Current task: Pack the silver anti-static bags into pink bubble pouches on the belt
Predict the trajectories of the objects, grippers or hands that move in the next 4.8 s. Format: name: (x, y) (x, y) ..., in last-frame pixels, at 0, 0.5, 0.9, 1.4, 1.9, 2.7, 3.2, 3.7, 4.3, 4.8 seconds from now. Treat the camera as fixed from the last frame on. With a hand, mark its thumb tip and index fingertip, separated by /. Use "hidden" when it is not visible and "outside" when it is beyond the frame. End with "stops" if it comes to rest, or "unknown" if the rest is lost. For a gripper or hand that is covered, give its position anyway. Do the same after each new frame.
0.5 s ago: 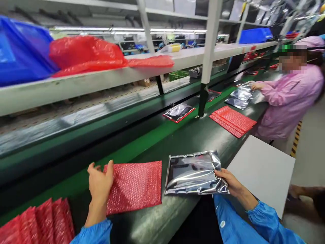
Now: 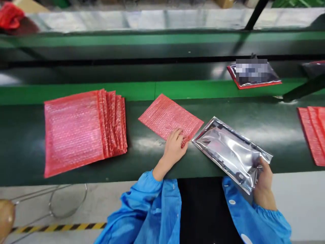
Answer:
pink bubble pouch: (171, 120) (169, 120) (195, 156) (161, 106) (155, 110) (162, 118) (164, 118) (179, 100) (173, 100) (173, 103)
silver anti-static bag: (232, 152) (238, 145) (243, 140) (242, 141) (222, 149) (215, 149) (211, 144) (214, 138) (207, 128) (209, 127)
left hand: (186, 142)/(186, 138) (186, 138)/(188, 134) (178, 143)/(186, 137) (163, 126)/(156, 122) (181, 125)/(176, 119) (176, 139)/(179, 130) (175, 141)/(180, 128) (177, 132)/(175, 126) (169, 123)/(168, 127) (173, 130)/(172, 136)

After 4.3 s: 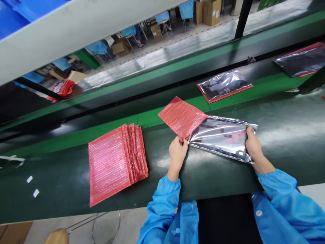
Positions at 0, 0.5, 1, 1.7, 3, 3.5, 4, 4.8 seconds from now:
pink bubble pouch: (182, 118) (182, 121) (189, 121) (198, 135) (210, 164) (207, 149) (194, 133) (161, 148)
silver anti-static bag: (221, 138) (223, 137) (229, 139) (217, 183) (221, 211) (202, 131) (184, 126) hidden
left hand: (183, 140)/(183, 144) (187, 146)/(187, 152) (208, 150)/(206, 148) (200, 163)/(196, 159) (192, 200)/(191, 210) (167, 155)/(158, 171) (148, 137)/(144, 156) (157, 166)/(159, 170)
right hand: (246, 126)/(241, 134) (250, 127)/(242, 136) (253, 139)/(242, 144) (229, 146)/(224, 146) (240, 203)/(251, 214) (248, 129)/(265, 139) (225, 114)/(231, 121) (195, 161)/(194, 162)

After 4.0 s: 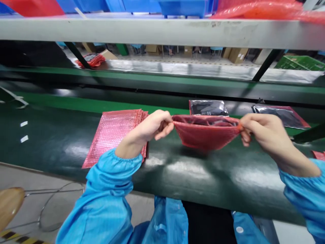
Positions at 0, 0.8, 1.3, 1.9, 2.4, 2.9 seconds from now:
pink bubble pouch: (206, 134) (167, 140) (164, 137) (156, 140) (134, 145) (138, 145)
silver anti-static bag with pink bubble pouch: (208, 108) (208, 108) (208, 108) (208, 108) (190, 108) (198, 134)
left hand: (175, 120)/(167, 133) (159, 153)/(158, 158) (176, 136)/(175, 126) (166, 141)/(168, 132) (147, 146)/(152, 136) (171, 130)/(180, 132)
right hand: (240, 124)/(242, 131) (208, 148)/(204, 151) unknown

